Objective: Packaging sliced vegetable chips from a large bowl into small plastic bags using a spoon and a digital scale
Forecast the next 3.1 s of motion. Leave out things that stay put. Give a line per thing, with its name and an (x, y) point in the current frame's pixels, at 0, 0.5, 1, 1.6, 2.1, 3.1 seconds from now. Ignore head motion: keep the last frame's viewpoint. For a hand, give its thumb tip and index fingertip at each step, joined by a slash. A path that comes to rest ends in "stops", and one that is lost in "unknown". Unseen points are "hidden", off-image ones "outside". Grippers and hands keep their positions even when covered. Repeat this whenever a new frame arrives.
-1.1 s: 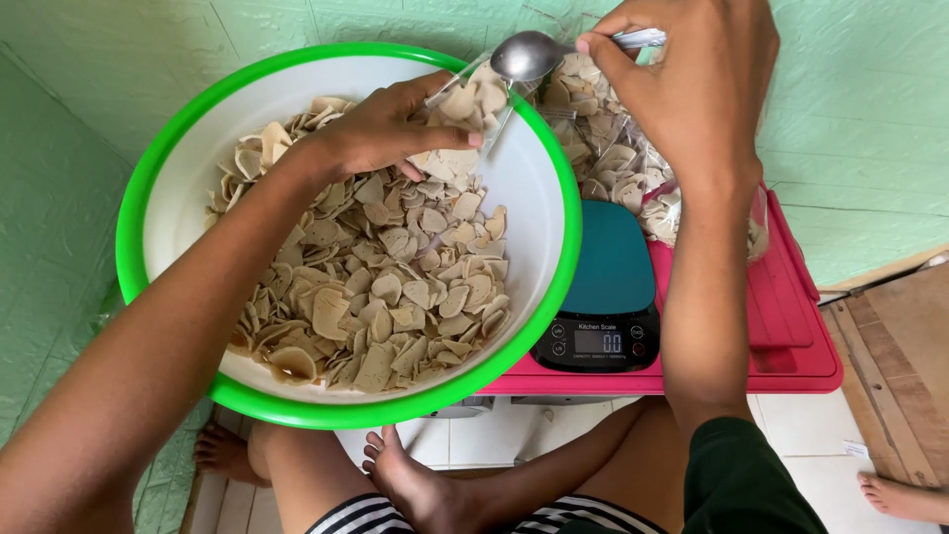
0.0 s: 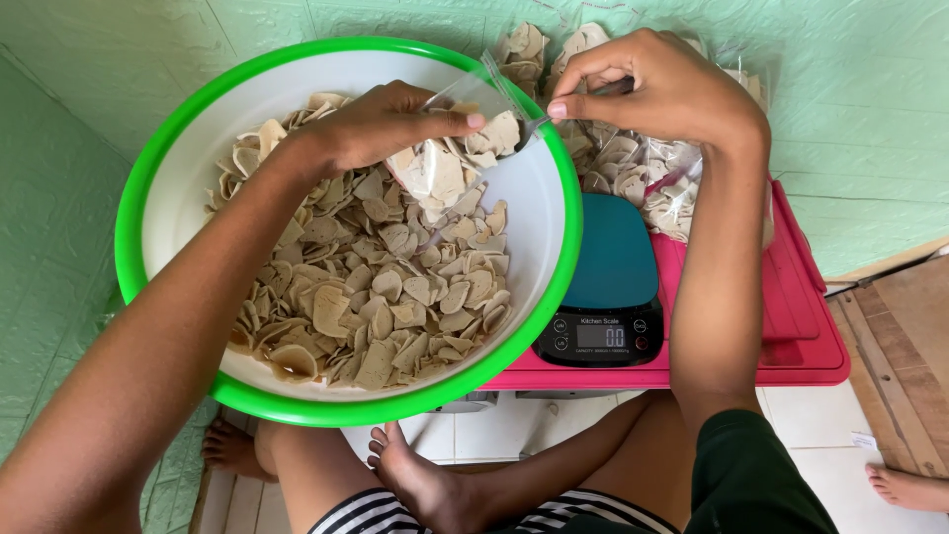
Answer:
metal spoon: (552, 117) (555, 58) (531, 64) (654, 208) (776, 258) (689, 235)
small clear plastic bag of chips: (457, 148) (437, 130) (488, 127) (618, 240) stops
left hand: (480, 121)/(480, 142) (443, 178)/(453, 107) (485, 186)/(502, 89) (473, 140)/(467, 113) (456, 128)/(458, 115) (453, 133)/(454, 118)
right hand: (551, 110)/(548, 113) (565, 40)/(577, 49) (541, 73)/(542, 61) (656, 214)/(662, 203) (750, 248)/(730, 294) (674, 241)/(685, 221)

